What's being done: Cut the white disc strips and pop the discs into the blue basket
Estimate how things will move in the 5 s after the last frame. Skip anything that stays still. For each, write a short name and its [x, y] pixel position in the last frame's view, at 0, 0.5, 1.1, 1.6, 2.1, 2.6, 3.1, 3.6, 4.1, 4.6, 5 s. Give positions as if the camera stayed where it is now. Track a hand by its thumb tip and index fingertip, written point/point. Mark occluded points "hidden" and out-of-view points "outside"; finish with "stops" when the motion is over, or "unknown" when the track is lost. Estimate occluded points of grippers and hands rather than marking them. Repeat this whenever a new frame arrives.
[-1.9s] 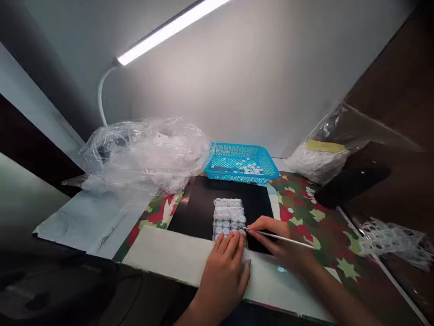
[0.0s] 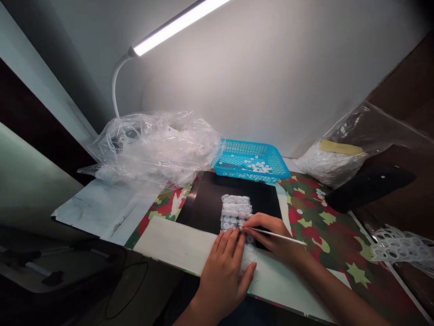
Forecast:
white craft knife: [274, 235] [266, 254] [265, 240] [261, 247] [266, 227] [269, 237] [263, 249] [276, 241] [276, 242] [272, 253] [283, 242]
left hand: [254, 265]/[248, 236] [255, 265]/[247, 235] [254, 266]/[247, 241] [254, 266]/[246, 237] [256, 257]/[248, 230] [247, 259]/[244, 236] [247, 259]/[244, 238] [248, 258]/[247, 236] [248, 258]/[247, 234] [249, 259]/[246, 235] [253, 260]/[249, 234]
right hand: [250, 230]/[246, 229] [247, 230]/[236, 227] [241, 232]/[235, 232] [241, 226]/[233, 224] [243, 221]/[241, 221] [243, 230]/[239, 228] [242, 230]/[235, 227] [249, 233]/[246, 231] [252, 234]/[247, 233] [251, 234]/[241, 229] [259, 233]/[252, 229]

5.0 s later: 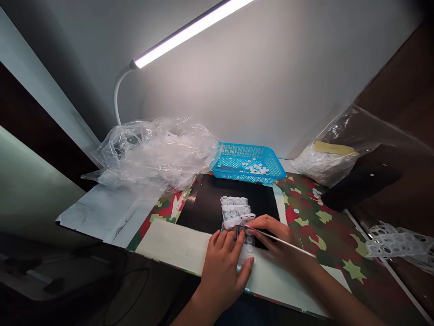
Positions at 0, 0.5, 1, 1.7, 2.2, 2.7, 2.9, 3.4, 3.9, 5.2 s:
white craft knife: [279, 240] [284, 246] [276, 249] [292, 247] [288, 256] [293, 240] [294, 244] [290, 255] [295, 251] [285, 235]
left hand: [251, 259]/[247, 233] [253, 257]/[248, 232] [253, 257]/[248, 232] [261, 260]/[253, 231] [260, 259]/[252, 232] [256, 251]/[250, 228] [265, 267]/[255, 236] [269, 273]/[260, 238] stops
right hand: [256, 232]/[249, 229] [259, 237]/[252, 232] [257, 229]/[246, 225] [266, 239]/[260, 234] [265, 237]/[255, 231] [268, 231]/[262, 228] [268, 236]/[263, 234] [267, 240]/[256, 236] [266, 237]/[260, 234] [259, 231]/[255, 231]

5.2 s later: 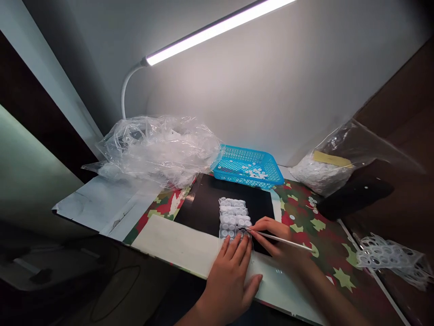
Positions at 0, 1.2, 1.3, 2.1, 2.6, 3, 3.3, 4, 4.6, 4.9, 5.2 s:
white craft knife: [280, 239] [263, 255] [267, 245] [261, 247] [258, 246] [267, 239] [261, 245] [259, 255] [271, 248] [268, 252] [265, 261]
left hand: [261, 278]/[256, 242] [246, 276]/[244, 246] [246, 277]/[245, 245] [250, 277]/[245, 250] [248, 275]/[245, 244] [244, 272]/[241, 242] [241, 275]/[238, 243] [243, 272]/[240, 243] [244, 275]/[241, 243] [245, 274]/[242, 243] [246, 272]/[241, 243]
right hand: [255, 234]/[251, 233] [243, 233]/[236, 231] [244, 234]/[238, 232] [240, 241]/[232, 236] [239, 229]/[230, 224] [243, 233]/[239, 233] [239, 240]/[233, 236] [239, 235]/[231, 232] [249, 241]/[243, 237] [247, 241]/[238, 237] [247, 238]/[236, 235]

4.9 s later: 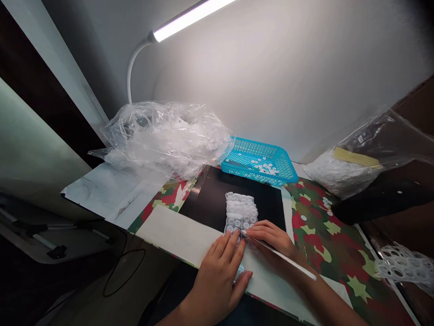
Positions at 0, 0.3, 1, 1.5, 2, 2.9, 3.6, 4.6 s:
white craft knife: [278, 254] [274, 263] [292, 259] [286, 269] [308, 252] [294, 260] [307, 257] [291, 261]
left hand: [251, 274]/[249, 241] [252, 272]/[248, 241] [261, 272]/[251, 239] [261, 270]/[251, 239] [267, 271]/[255, 234] [267, 265]/[254, 234] [272, 283]/[263, 243] [273, 287]/[267, 249]
right hand: [254, 240]/[246, 235] [254, 236]/[243, 232] [265, 243]/[257, 239] [265, 242]/[250, 236] [278, 238]/[273, 236] [271, 240]/[261, 233] [276, 244]/[272, 242] [270, 238]/[260, 233]

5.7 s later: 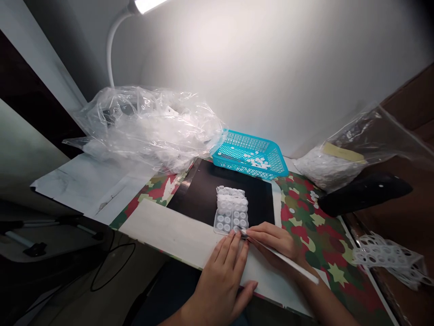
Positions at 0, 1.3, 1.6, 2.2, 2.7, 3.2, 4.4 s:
white craft knife: [280, 256] [272, 236] [270, 239] [271, 245] [264, 254] [263, 241] [272, 246]
left hand: [255, 285]/[250, 244] [241, 275]/[238, 237] [241, 274]/[238, 238] [242, 271]/[238, 238] stops
right hand: [257, 241]/[246, 235] [246, 232]/[241, 231] [245, 234]/[238, 231] [245, 235]/[237, 231] [244, 232]/[234, 223] [241, 233]/[235, 232] [243, 231]/[236, 228]

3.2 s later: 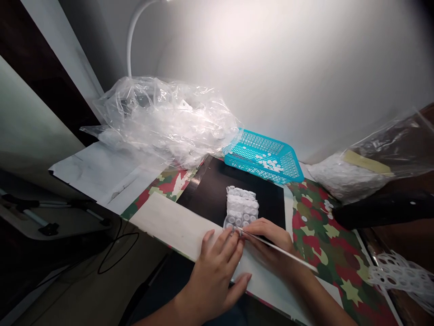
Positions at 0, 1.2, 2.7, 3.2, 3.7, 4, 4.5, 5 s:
white craft knife: [277, 248] [286, 255] [270, 260] [291, 256] [285, 260] [279, 273] [284, 257] [297, 260]
left hand: [248, 274]/[248, 241] [250, 274]/[250, 239] [246, 274]/[241, 235] [245, 273]/[242, 234] [245, 271]/[243, 234] [245, 272]/[243, 235] [244, 269]/[244, 234] [250, 271]/[249, 235]
right hand: [252, 237]/[246, 236] [254, 235]/[248, 231] [248, 235]/[240, 228] [259, 237]/[253, 233] [256, 244]/[248, 237] [255, 242]/[244, 236] [256, 237]/[250, 233] [266, 246]/[261, 244]

